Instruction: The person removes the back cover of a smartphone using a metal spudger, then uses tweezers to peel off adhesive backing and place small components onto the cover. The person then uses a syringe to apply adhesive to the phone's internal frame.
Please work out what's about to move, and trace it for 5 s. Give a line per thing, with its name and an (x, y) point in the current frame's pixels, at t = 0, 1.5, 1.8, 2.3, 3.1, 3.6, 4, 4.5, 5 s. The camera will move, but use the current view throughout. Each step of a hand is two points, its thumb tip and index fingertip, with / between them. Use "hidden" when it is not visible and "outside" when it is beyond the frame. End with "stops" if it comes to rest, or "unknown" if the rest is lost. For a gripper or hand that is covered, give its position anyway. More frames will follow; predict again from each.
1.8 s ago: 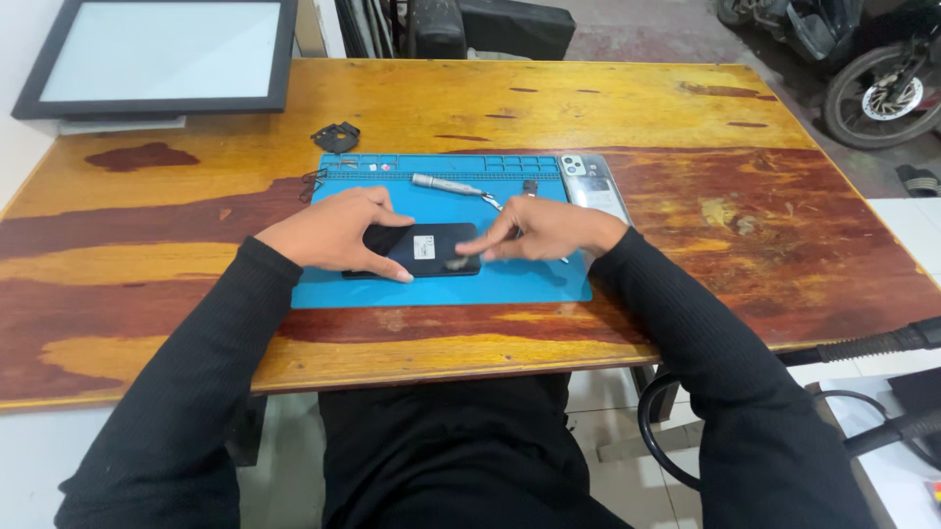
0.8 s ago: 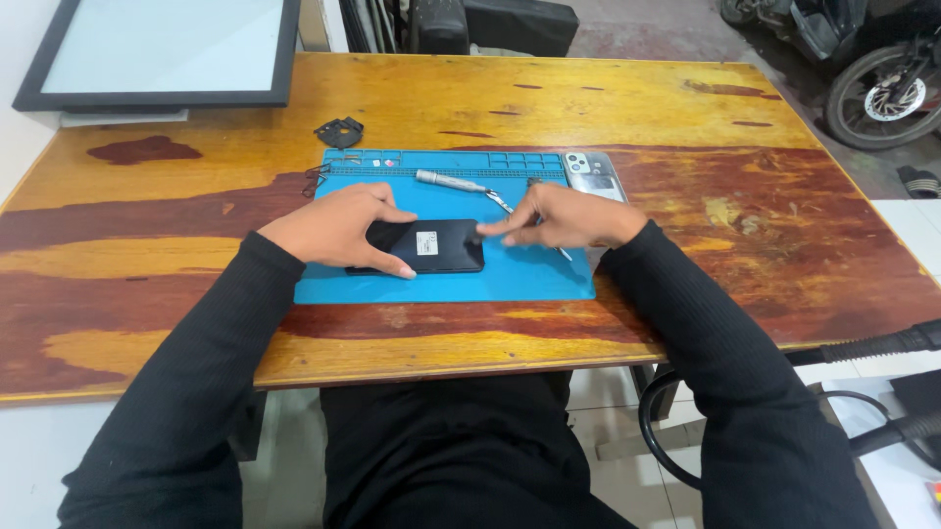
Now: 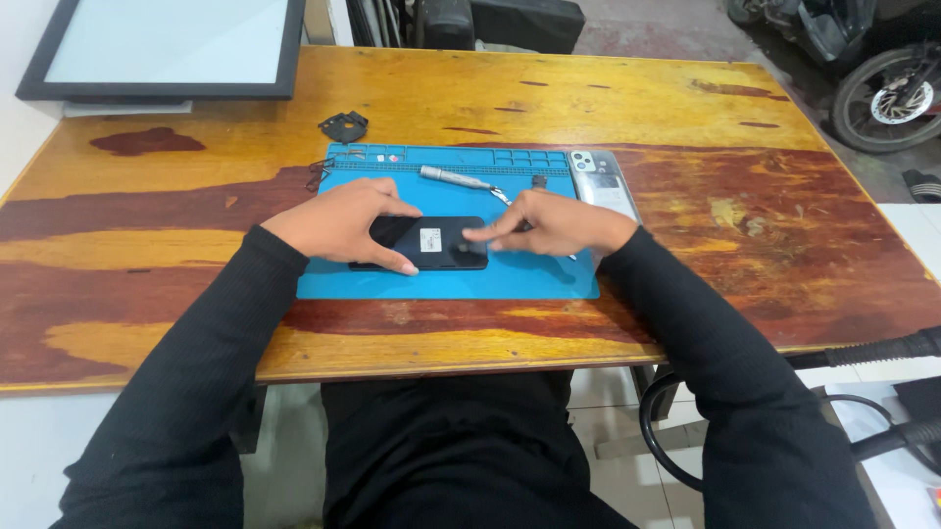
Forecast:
small black cleaning brush: (516, 235) (503, 222) (507, 235) (499, 248) (467, 226) (457, 236) (466, 232) (442, 237) (424, 241)
left hand: (408, 280)/(415, 216) (406, 280)/(413, 216) (408, 279)/(414, 215) (407, 278)/(414, 214) (405, 280)/(408, 219) (368, 281)/(377, 215) (372, 279)/(380, 212) (355, 284)/(367, 221) (348, 281)/(365, 222)
right hand: (492, 253)/(460, 237) (480, 230)/(448, 216) (485, 252)/(450, 239) (482, 263)/(441, 251) (456, 233)/(421, 216) (450, 238)/(411, 221) (451, 234)/(416, 225) (425, 238)/(391, 226) (415, 245)/(377, 236)

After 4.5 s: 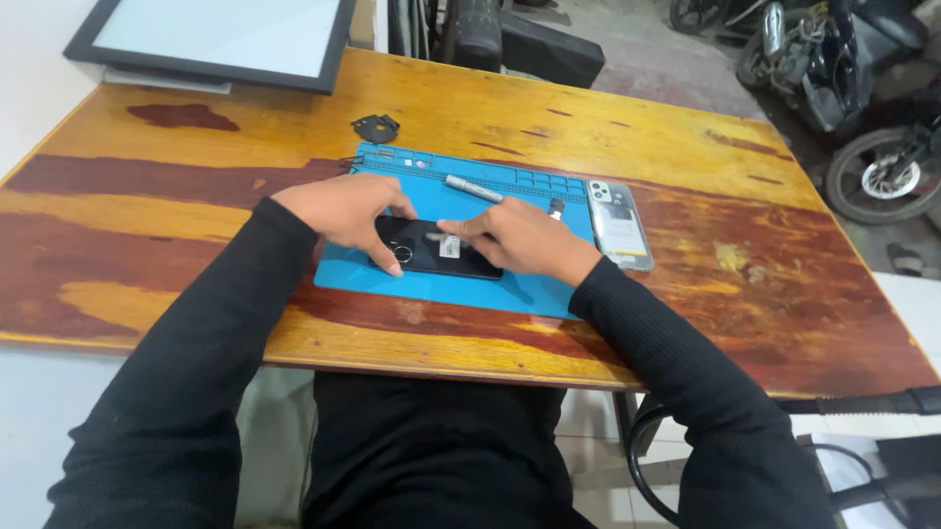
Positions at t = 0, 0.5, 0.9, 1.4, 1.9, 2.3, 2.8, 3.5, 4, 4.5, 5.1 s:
phone back cover: (438, 248) (438, 248) (438, 248) (438, 248) (450, 247) (452, 244) (462, 197) (458, 200) (430, 158) (435, 217) (440, 220)
small black cleaning brush: (482, 240) (464, 242) (470, 241) (486, 243) (522, 227) (525, 226) (536, 169) (534, 180) (503, 213) (516, 193) (521, 193)
left hand: (392, 275)/(408, 217) (386, 272)/(406, 218) (394, 267)/(411, 216) (398, 272)/(413, 215) (411, 276)/(418, 217) (416, 269)/(420, 215) (435, 191)/(425, 189) (431, 232)/(438, 160) (420, 134)/(408, 86) (451, 181)/(455, 162) (462, 186)/(463, 169)
right hand: (466, 238)/(435, 223) (455, 245)/(419, 232) (460, 248)/(423, 237) (466, 253)/(431, 239) (505, 285)/(512, 221) (508, 278)/(512, 219) (521, 176)/(537, 185) (518, 185)/(528, 197) (474, 223)/(488, 237) (516, 201)/(509, 192) (522, 198)/(526, 198)

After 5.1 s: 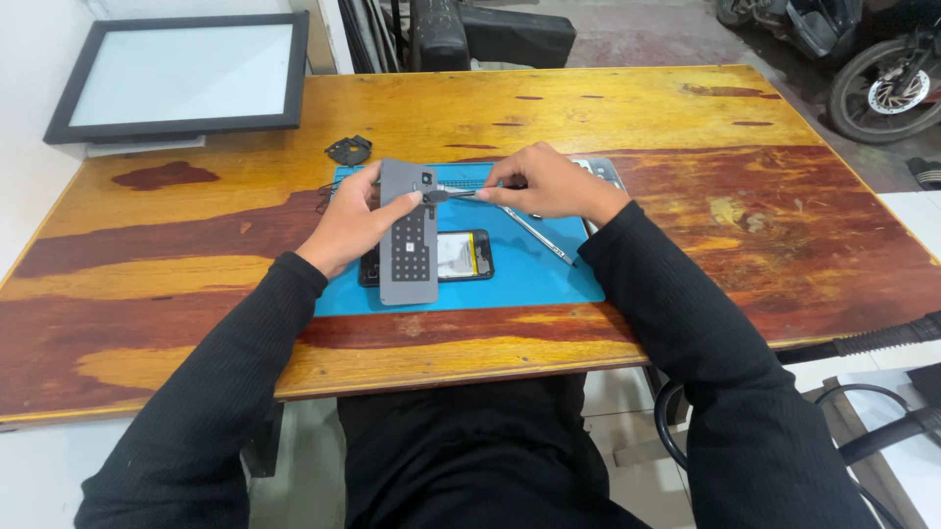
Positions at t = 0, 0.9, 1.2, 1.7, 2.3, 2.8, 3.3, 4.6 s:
phone back cover: (409, 234) (405, 219) (405, 215) (411, 207) (411, 216) (411, 215) (416, 208) (382, 188)
small black cleaning brush: (479, 194) (459, 188) (455, 188) (451, 181) (437, 189) (440, 189) (438, 184) (446, 176)
left hand: (416, 198)/(417, 180) (406, 184)/(409, 171) (403, 180)/(378, 178) (398, 168)/(397, 149) (399, 171)/(409, 154) (401, 171)/(411, 167) (409, 174)/(408, 154) (374, 147)/(403, 159)
right hand: (480, 199)/(486, 198) (455, 198)/(474, 204) (450, 198)/(466, 198) (446, 187)/(459, 189) (439, 193)/(460, 209) (438, 192)/(456, 201) (440, 188)/(453, 197) (447, 185)/(469, 201)

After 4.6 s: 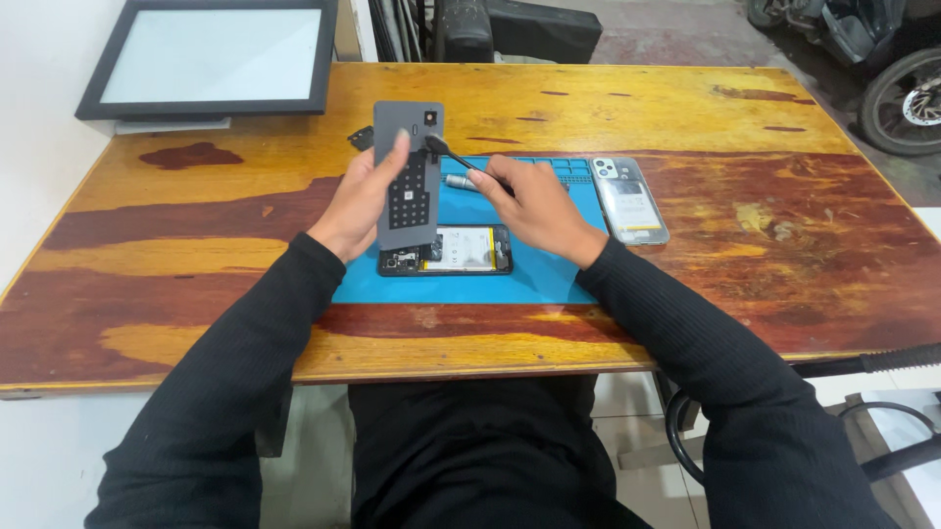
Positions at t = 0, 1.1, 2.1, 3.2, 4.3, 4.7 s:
small black cleaning brush: (472, 168) (469, 224) (558, 196) hidden hidden hidden
metal spudger: (554, 229) (554, 229) (554, 229) (507, 139) (502, 148) (498, 152)
left hand: (403, 135)/(429, 149) (365, 126)/(438, 137) (358, 120)/(426, 139) (414, 142)/(447, 161) (425, 156)/(447, 169) (425, 156)/(447, 170)
right hand: (473, 177)/(494, 194) (468, 234)/(501, 238) (541, 226)/(552, 213) (523, 131)/(527, 127) (511, 140)/(515, 137) (507, 145)/(511, 144)

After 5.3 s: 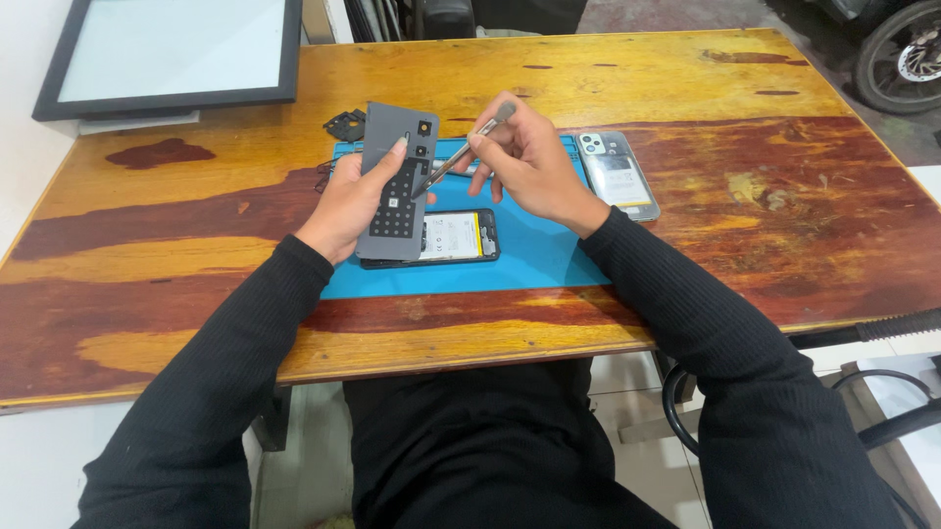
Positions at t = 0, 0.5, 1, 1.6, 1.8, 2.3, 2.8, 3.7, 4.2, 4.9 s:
phone back cover: (396, 181) (399, 182) (405, 182) (408, 181) (402, 175) (383, 165) stops
metal spudger: (465, 148) (461, 150) (464, 148) (451, 161) (456, 153) (475, 128) (473, 131) (463, 149) (470, 144) (463, 171)
left hand: (404, 144)/(424, 162) (403, 146)/(431, 161) (404, 143)/(438, 158) (401, 139)/(446, 160) (392, 133)/(436, 153) (381, 127)/(412, 134) (372, 121)/(406, 127) stops
right hand: (477, 137)/(479, 134) (472, 142)/(474, 142) (472, 146)/(469, 142) (457, 159)/(452, 147) (460, 149)/(455, 143) (485, 119)/(503, 104) (484, 120)/(503, 110) (471, 138)/(491, 119) (478, 133)/(495, 124) (464, 158)/(479, 151)

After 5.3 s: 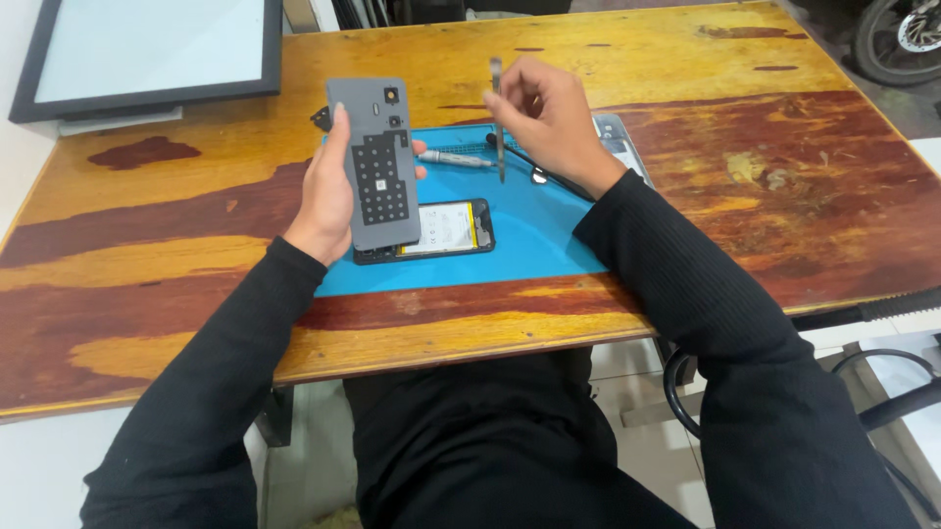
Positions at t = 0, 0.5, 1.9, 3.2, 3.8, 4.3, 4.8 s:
phone back cover: (376, 163) (392, 174) (423, 202) stops
metal spudger: (498, 121) (533, 144) (496, 201) stops
left hand: (336, 111)/(400, 116) (345, 117)/(417, 130) (388, 147)/(438, 163) stops
right hand: (492, 98)/(507, 107) (477, 144)/(487, 159) (435, 202)/(427, 197) (438, 197)/(430, 192) (439, 194)/(430, 189) (438, 196)/(430, 188) (434, 201)/(426, 196)

